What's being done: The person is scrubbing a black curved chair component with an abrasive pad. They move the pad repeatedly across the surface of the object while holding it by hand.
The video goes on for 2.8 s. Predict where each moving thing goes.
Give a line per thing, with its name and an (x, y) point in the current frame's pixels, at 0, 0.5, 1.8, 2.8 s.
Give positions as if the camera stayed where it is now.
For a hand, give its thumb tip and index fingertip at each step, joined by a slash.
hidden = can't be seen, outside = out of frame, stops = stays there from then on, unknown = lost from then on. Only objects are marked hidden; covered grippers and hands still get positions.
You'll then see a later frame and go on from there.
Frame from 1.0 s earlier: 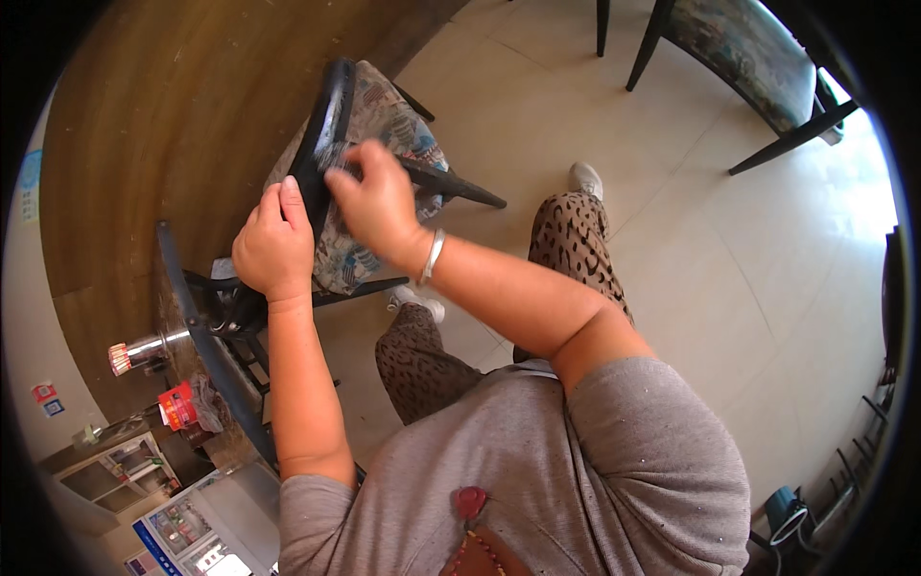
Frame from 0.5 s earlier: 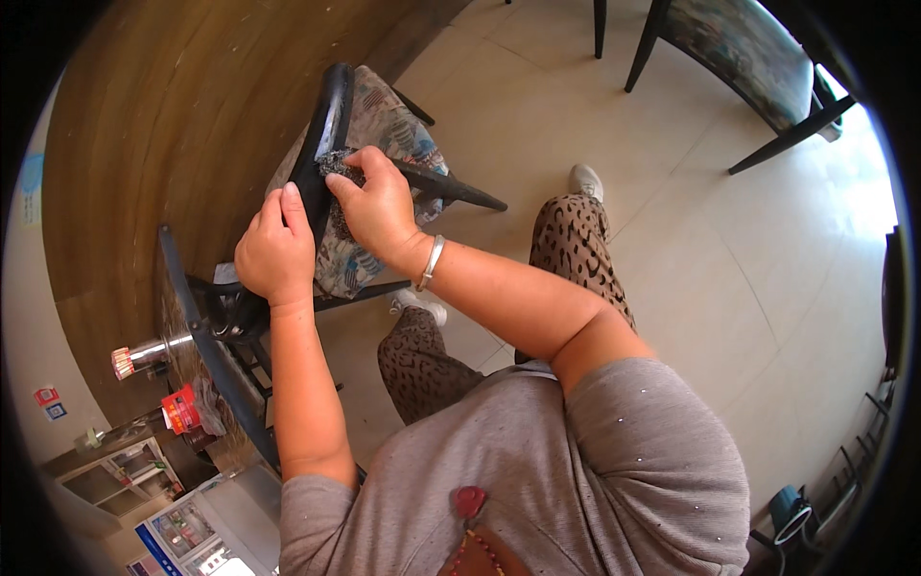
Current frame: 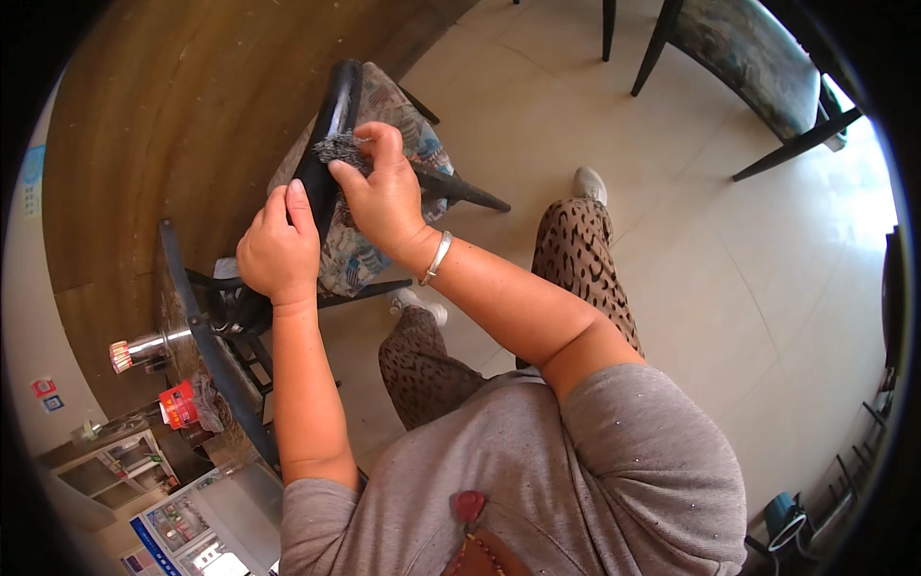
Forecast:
steel wool scrubbing pad: (341, 150) hidden hidden (366, 119)
right hand: (340, 149)/(369, 122) (324, 117)/(337, 115) (335, 183)/(346, 181) (363, 116)/(381, 113)

